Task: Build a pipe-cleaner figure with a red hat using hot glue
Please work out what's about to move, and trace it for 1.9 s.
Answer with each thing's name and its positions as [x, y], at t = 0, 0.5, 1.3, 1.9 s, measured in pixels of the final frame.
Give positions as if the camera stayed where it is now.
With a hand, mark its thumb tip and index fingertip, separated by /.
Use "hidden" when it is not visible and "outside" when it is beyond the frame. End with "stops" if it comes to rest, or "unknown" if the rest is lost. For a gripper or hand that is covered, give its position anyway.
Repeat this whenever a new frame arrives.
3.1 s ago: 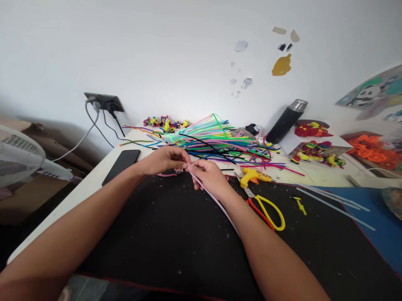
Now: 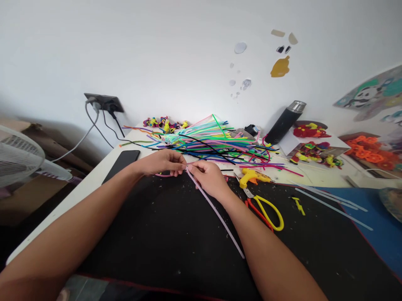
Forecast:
long pale pink pipe cleaner: [214, 209] [218, 204] [191, 166] [221, 200]
right hand: [188, 167]/[187, 173] [188, 168]/[187, 172] [190, 170]/[189, 173] [194, 162]/[194, 168]

